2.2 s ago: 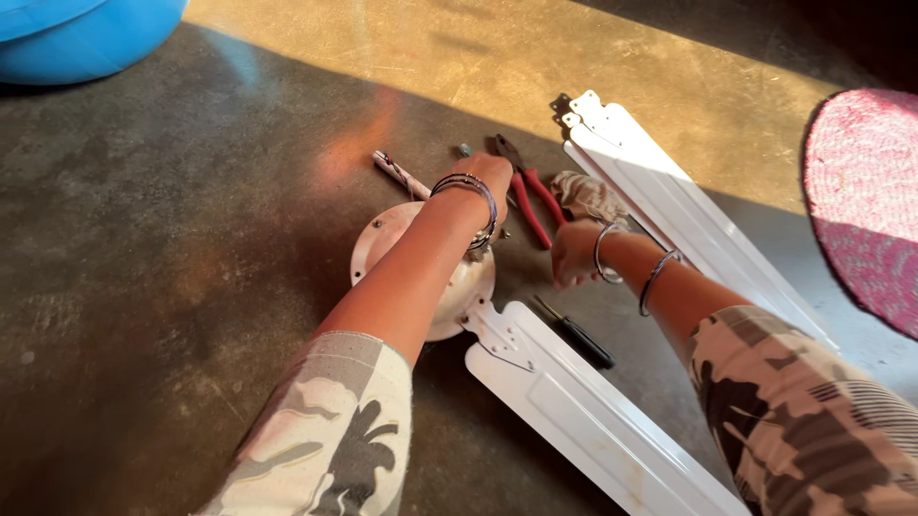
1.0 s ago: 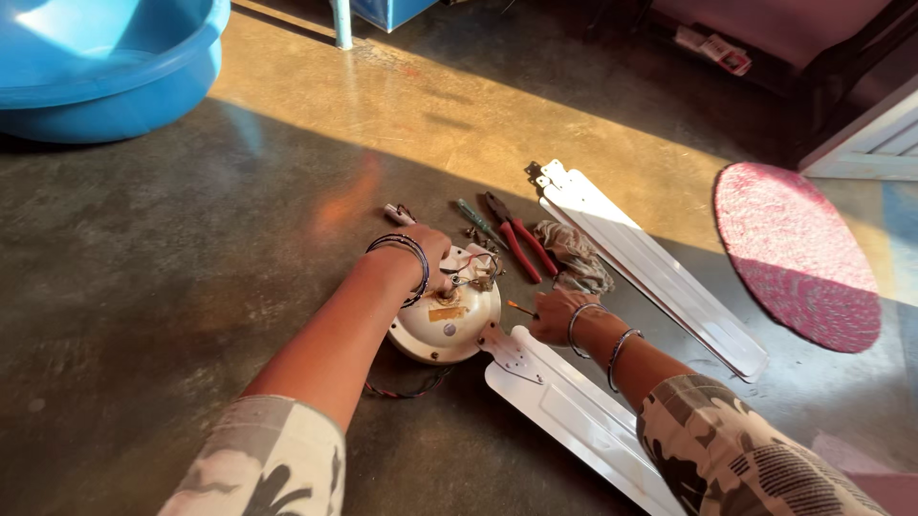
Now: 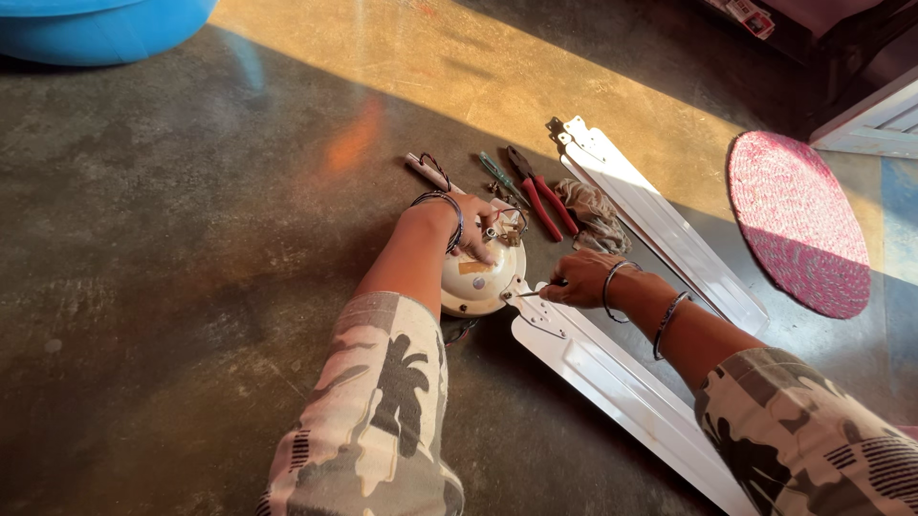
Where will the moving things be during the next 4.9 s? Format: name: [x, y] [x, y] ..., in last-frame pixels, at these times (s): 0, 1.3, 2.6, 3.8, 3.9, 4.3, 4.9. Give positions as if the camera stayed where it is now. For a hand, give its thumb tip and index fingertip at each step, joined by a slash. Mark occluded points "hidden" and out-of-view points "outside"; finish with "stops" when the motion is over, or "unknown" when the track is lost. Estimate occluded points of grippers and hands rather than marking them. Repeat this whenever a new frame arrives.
black-handled screwdriver: [548, 290] [524, 288] [540, 299] [527, 288] [527, 288] [530, 286] [540, 299]
right hand: [541, 293]/[574, 298] [527, 291]/[541, 280] [532, 307]/[544, 311] [532, 293]/[550, 280] [531, 293]/[549, 281] [536, 290]/[551, 285] [534, 307]/[559, 311]

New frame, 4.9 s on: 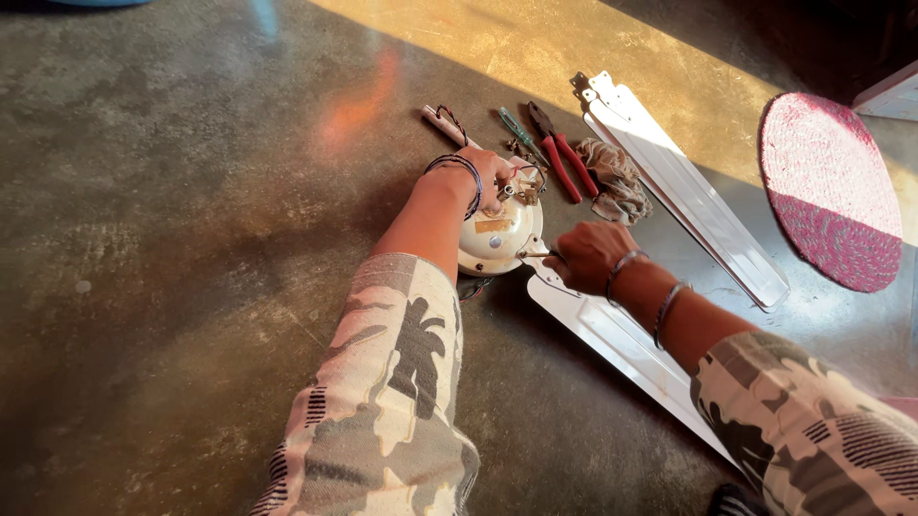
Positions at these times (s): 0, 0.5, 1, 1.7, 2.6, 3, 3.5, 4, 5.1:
black-handled screwdriver: [554, 255] [558, 272] [556, 260] [531, 251] [542, 246] [539, 247] [553, 273] [555, 278] [555, 269]
left hand: [492, 216]/[503, 185] [484, 218]/[501, 181] [491, 218]/[501, 184] [507, 220]/[501, 195] [511, 219]/[505, 199] [510, 218]/[504, 195] stops
right hand: [547, 263]/[573, 268] [559, 279]/[562, 277] [551, 267]/[546, 261] [546, 244]/[543, 242] [559, 249]/[557, 248] [559, 248]/[557, 247] [551, 285]/[546, 267] [553, 281]/[550, 261] [557, 273]/[555, 254]

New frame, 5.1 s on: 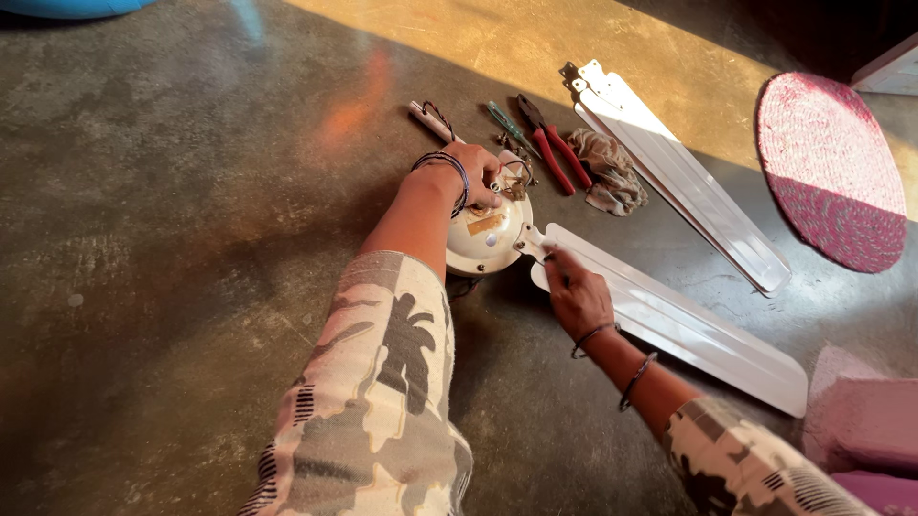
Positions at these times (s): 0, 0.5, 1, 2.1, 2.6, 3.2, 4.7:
black-handled screwdriver: [546, 262] [550, 258] [549, 254] [542, 235] [539, 235] [538, 234] [555, 249]
left hand: [494, 209]/[488, 180] [491, 213]/[485, 188] [488, 216]/[480, 192] [487, 217]/[480, 193] [490, 220]/[482, 198] [492, 220]/[486, 198] [482, 212]/[487, 186]
right hand: [548, 266]/[546, 248] [548, 263]/[546, 241] [550, 261]/[546, 252] [543, 227]/[558, 235] [539, 233]/[546, 227] [539, 231]/[556, 229] [547, 251]/[546, 248]

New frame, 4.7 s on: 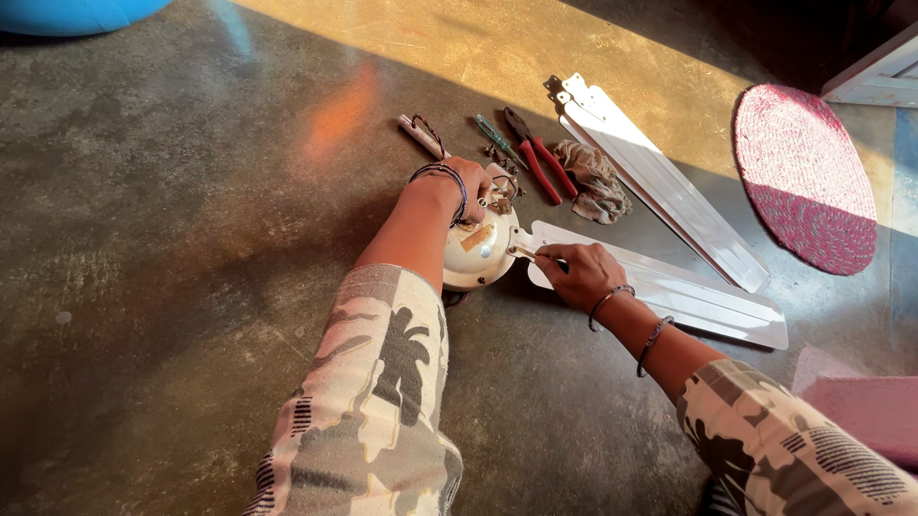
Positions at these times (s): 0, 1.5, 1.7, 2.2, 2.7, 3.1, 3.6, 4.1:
black-handled screwdriver: [549, 259] [533, 240] [531, 240] [532, 241] [531, 242] [528, 242] [540, 254] [541, 252]
right hand: [541, 261]/[541, 258] [532, 238]/[542, 234] [530, 240]/[540, 234] [530, 240]/[542, 234] [528, 240]/[540, 234] [530, 237]/[551, 235] [535, 257]/[536, 255] [534, 258]/[534, 255]

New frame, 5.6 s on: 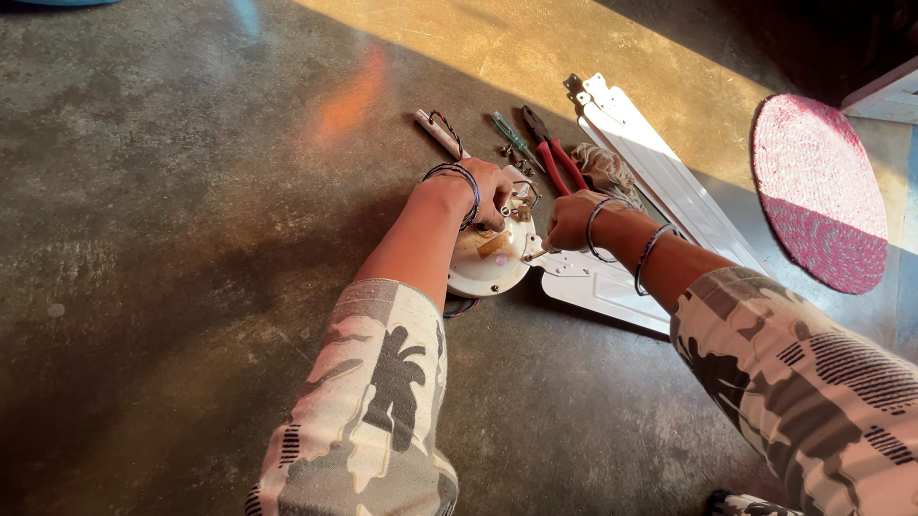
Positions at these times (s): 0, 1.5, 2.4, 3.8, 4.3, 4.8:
black-handled screwdriver: [549, 249] [545, 249] [544, 249] [567, 282] [587, 238] [571, 211]
left hand: [495, 233]/[495, 209] [496, 230]/[496, 209] [496, 230]/[496, 209] [486, 213]/[497, 192] [494, 215]/[499, 191] [488, 222]/[487, 192]
right hand: [547, 248]/[559, 246] [545, 246]/[563, 229] [546, 245]/[561, 229] [561, 290]/[584, 298] [590, 245]/[609, 245] [568, 231]/[571, 220]

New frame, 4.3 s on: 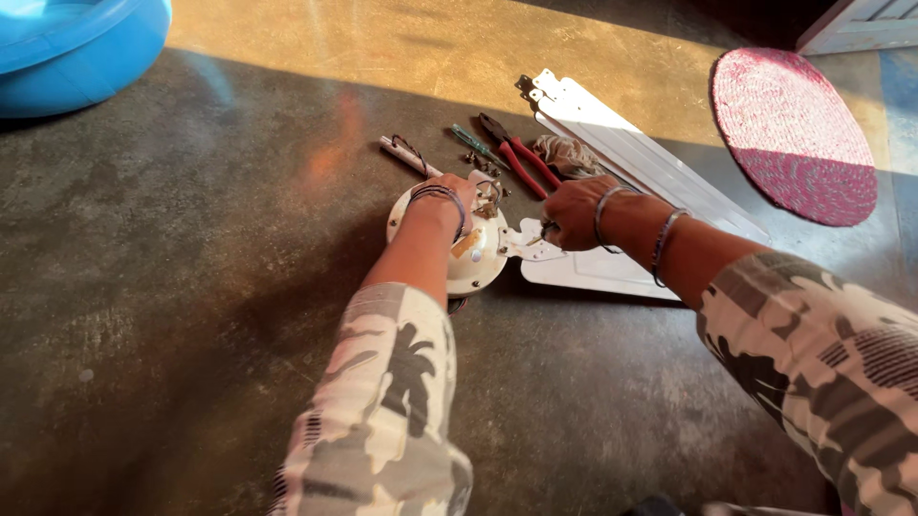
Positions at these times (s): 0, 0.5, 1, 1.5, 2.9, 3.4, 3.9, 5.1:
black-handled screwdriver: [546, 229] [526, 208] [501, 202] [511, 209] [504, 217] [509, 229] [521, 232] [534, 228]
left hand: [459, 226]/[461, 204] [452, 234]/[448, 206] [445, 226]/[441, 203] [449, 230]/[441, 208] [440, 223]/[436, 211] [430, 205]/[430, 224] [436, 202]/[436, 218] [455, 193]/[457, 209]
right hand: [550, 235]/[569, 232] [527, 227]/[529, 216] [496, 226]/[493, 202] [496, 218]/[508, 202] [509, 228]/[504, 215] [529, 226]/[523, 224] [539, 234]/[532, 237] [552, 228]/[559, 227]

